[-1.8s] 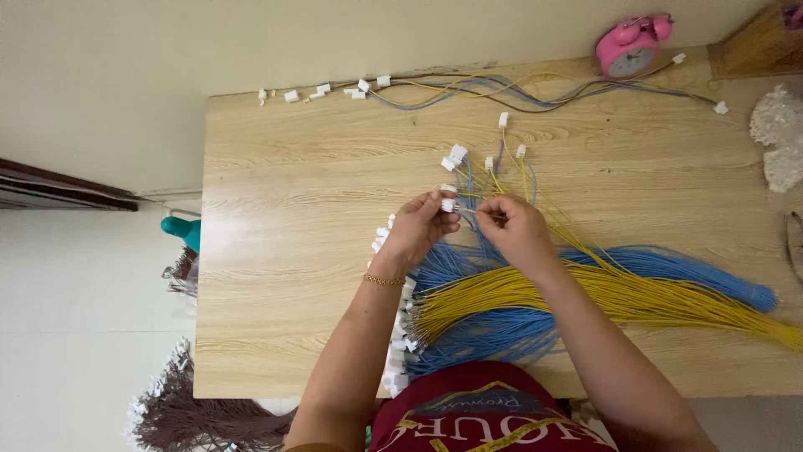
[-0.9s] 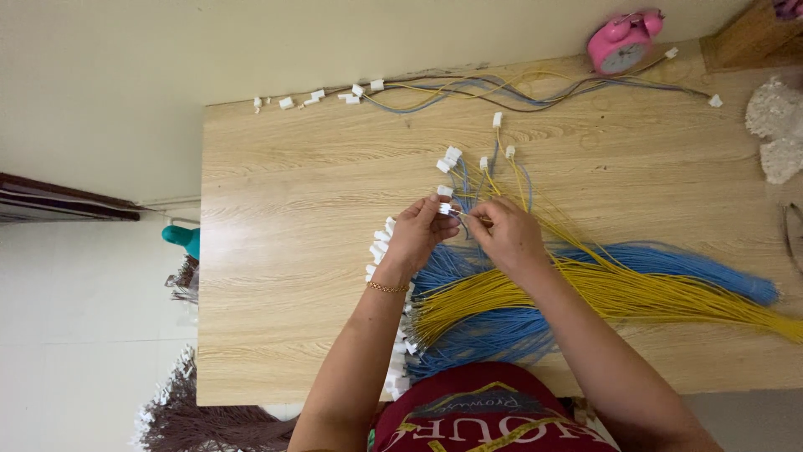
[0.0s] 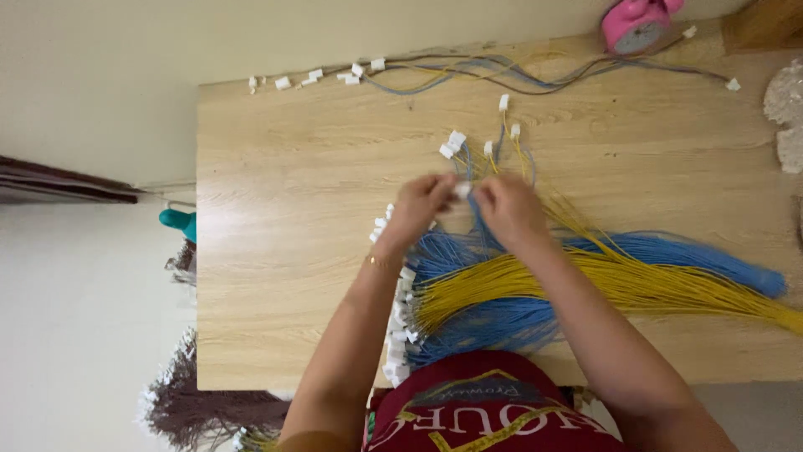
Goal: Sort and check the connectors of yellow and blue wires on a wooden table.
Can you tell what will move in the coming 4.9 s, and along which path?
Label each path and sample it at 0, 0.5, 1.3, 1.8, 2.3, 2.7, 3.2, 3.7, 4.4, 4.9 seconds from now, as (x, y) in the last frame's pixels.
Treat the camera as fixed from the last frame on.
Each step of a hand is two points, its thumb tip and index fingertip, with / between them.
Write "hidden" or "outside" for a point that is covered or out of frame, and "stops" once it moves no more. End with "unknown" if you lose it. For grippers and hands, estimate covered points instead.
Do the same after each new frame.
white connector with blue wire: (462, 190) (475, 141) stops
white connector with blue wire: hidden hidden (451, 212) (457, 216) (452, 206) (457, 211) (461, 211) (467, 206) (451, 196) (451, 196)
left hand: (449, 180)/(458, 182) (437, 229)/(427, 214) (456, 210)/(459, 203) (453, 208)/(457, 205) (453, 204)/(455, 198) (450, 210)/(451, 201) (452, 211)/(452, 201) (460, 205)/(466, 198) (431, 224)/(424, 216) (446, 249)/(443, 238)
right hand: (472, 199)/(479, 199) (444, 285)/(450, 284) (482, 223)/(482, 220) (485, 220)/(486, 224) (486, 218)/(487, 218) (481, 219)/(488, 221) (481, 221)/(489, 220) (477, 214)/(483, 214) (441, 278)/(446, 276) (464, 261)/(465, 259)

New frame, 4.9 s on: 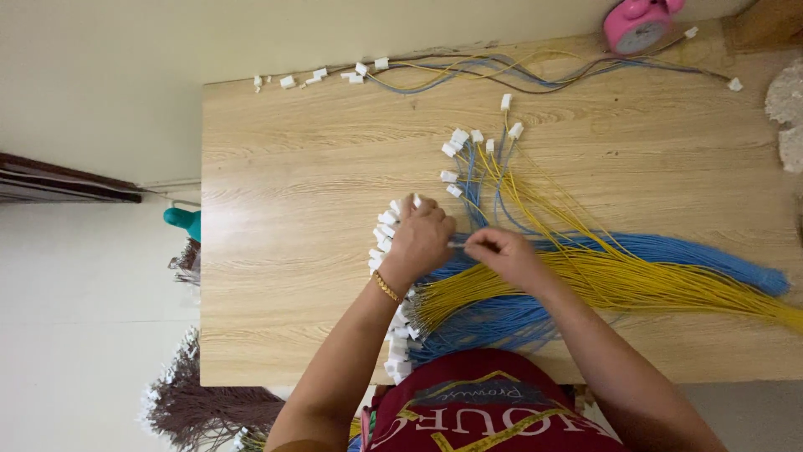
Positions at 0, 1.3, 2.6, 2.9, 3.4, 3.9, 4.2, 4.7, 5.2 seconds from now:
white connector with blue wire: hidden (425, 241) (447, 220) (444, 213) (454, 214) stops
yellow wire: (464, 245) (459, 232) (477, 221) (480, 215) (477, 215) (479, 215) (473, 221) stops
left hand: (448, 244)/(445, 233) (421, 246)/(420, 234) (445, 224)/(450, 212) (438, 213)/(443, 200) (449, 212)/(456, 205) (452, 213)/(459, 207) (453, 219)/(461, 211) (455, 216)/(463, 211) (449, 213)/(457, 206)
right hand: (466, 256)/(466, 255) (464, 229)/(465, 231) (481, 227)/(478, 230) (487, 221)/(485, 215) (481, 220)/(485, 221) (481, 221)/(487, 223) (476, 224)/(482, 224) (473, 222)/(480, 221) (474, 221)/(477, 220)

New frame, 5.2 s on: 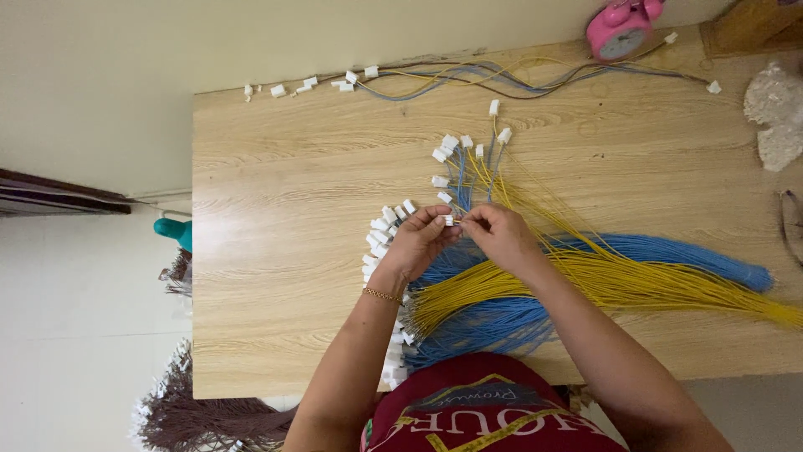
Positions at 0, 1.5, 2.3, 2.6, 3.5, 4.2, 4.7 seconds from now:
white connector with blue wire: (448, 220) (466, 178) stops
left hand: (440, 217)/(447, 210) (430, 209)/(435, 203) (430, 200)/(445, 208) (431, 200)/(447, 207) (435, 203)/(450, 208) (444, 201)/(455, 207) (432, 198)/(446, 203)

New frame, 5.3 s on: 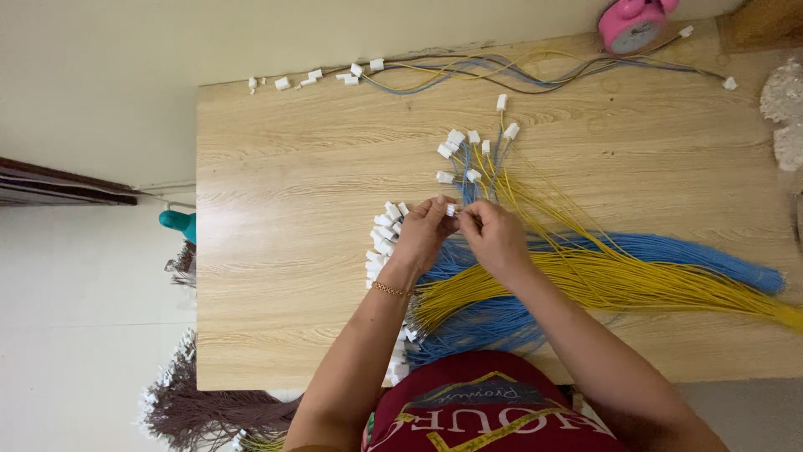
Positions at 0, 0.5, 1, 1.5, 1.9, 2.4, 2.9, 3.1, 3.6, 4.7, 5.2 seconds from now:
white connector with blue wire: (452, 210) (479, 175) (481, 172) (481, 172) (481, 172) (481, 172) (481, 172) (481, 172) (481, 172) hidden hidden
white connector with blue wire: hidden hidden hidden hidden (433, 214) (443, 215) (443, 215) (444, 217) (452, 216) (456, 183) (456, 183)
white connector with blue wire: hidden hidden hidden hidden hidden hidden hidden hidden hidden (424, 213) (446, 216)
yellow wire: (463, 212) (494, 182) hidden hidden hidden hidden hidden hidden hidden hidden hidden
yellow wire: hidden hidden hidden (450, 236) (464, 215) (467, 223) (466, 224) (466, 223) (466, 220) hidden hidden
left hand: (439, 198)/(455, 202) (417, 176)/(415, 167) (417, 225)/(421, 220) (412, 214)/(407, 213) (443, 228)/(442, 212) (435, 212)/(444, 205) (438, 216)/(447, 204) (439, 218)/(448, 207) (449, 217)/(460, 207) (428, 221)/(429, 211) (438, 211)/(448, 205)
right hand: (460, 214)/(468, 217) (491, 186)/(495, 183) (438, 292)/(439, 285) (452, 246)/(451, 240) (465, 222)/(467, 219) (471, 227)/(476, 227) (470, 228)/(477, 227) (470, 229)/(478, 228) (465, 223)/(473, 221) (441, 259)/(443, 256) (475, 222)/(477, 218)

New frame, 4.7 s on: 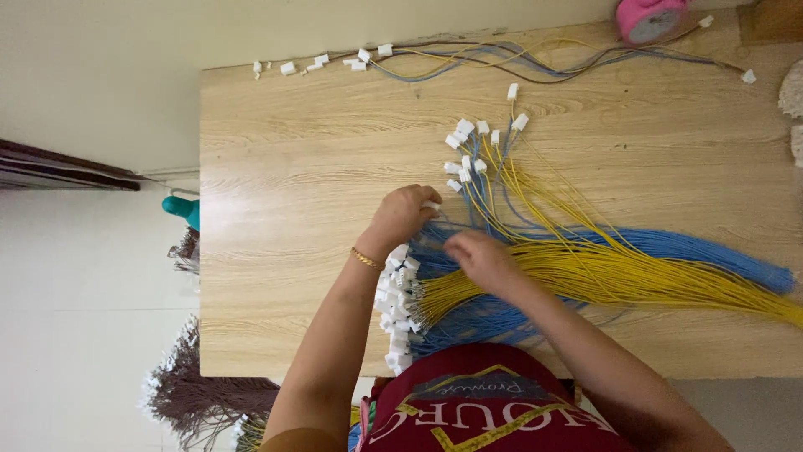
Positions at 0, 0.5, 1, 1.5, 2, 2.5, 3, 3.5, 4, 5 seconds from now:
white connector with blue wire: (432, 205) (455, 208) (455, 210) (462, 210) (494, 179) (479, 178) stops
white connector with blue wire: hidden hidden hidden hidden hidden hidden (416, 195) (432, 196) (446, 203) (448, 203)
yellow wire: hidden (479, 208) (475, 215) (474, 213) (509, 189) hidden hidden hidden hidden hidden
yellow wire: hidden hidden hidden hidden hidden hidden (452, 237) (451, 242) (472, 220) (469, 210)
left hand: (436, 212)/(437, 203) (446, 203)/(457, 197) (446, 205)/(457, 201) (454, 203)/(462, 201) (416, 189)/(415, 175) (410, 206)/(415, 197) (422, 202)/(423, 190) (440, 197)/(440, 192) (439, 198)/(447, 192) (439, 196)/(450, 192)
right hand: (448, 251)/(450, 249) (484, 214)/(486, 211) (479, 219)/(486, 219) (473, 216)/(481, 216) (506, 192)/(518, 177) (445, 277)/(448, 273) (460, 241)/(459, 240) (458, 241)/(464, 239) (463, 228)/(469, 215) (474, 214)/(481, 215)

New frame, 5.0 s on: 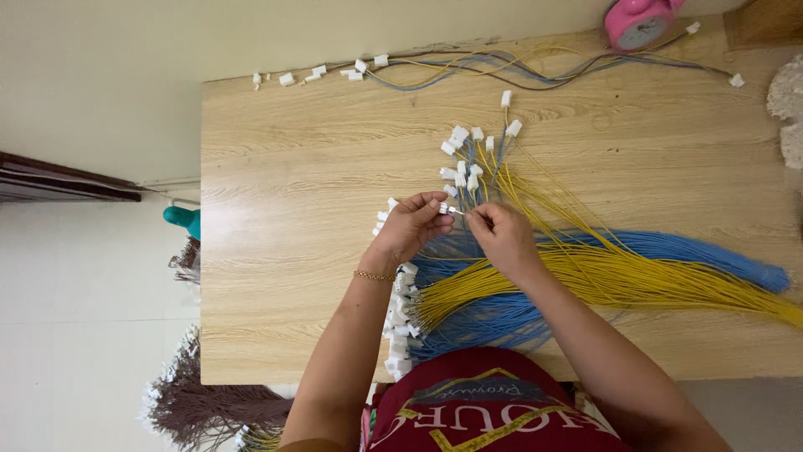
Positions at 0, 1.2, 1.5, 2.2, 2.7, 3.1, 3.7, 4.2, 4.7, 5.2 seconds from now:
white connector with blue wire: (444, 207) (459, 210) (451, 183) (443, 179) stops
white connector with blue wire: hidden hidden hidden hidden (398, 212) (433, 201) (437, 197) (440, 201) stops
yellow wire: hidden hidden hidden (443, 229) (449, 222) (456, 207) stops
left hand: (435, 201)/(445, 197) (454, 204)/(460, 202) (452, 180)/(450, 172) (403, 212)/(400, 205) (397, 216)/(398, 210) (425, 192)/(433, 187) (428, 192)/(439, 184) (432, 184)/(439, 201) (435, 184)/(442, 201) (434, 187)/(447, 193)
right hand: (469, 217)/(476, 218) (469, 211)/(478, 215) (447, 234)/(450, 231) (445, 239)/(449, 234) (454, 226)/(456, 225) (461, 212)/(462, 210) (467, 210)/(471, 211) (465, 216)/(469, 212) (466, 217)/(474, 215) (467, 211)/(476, 211)

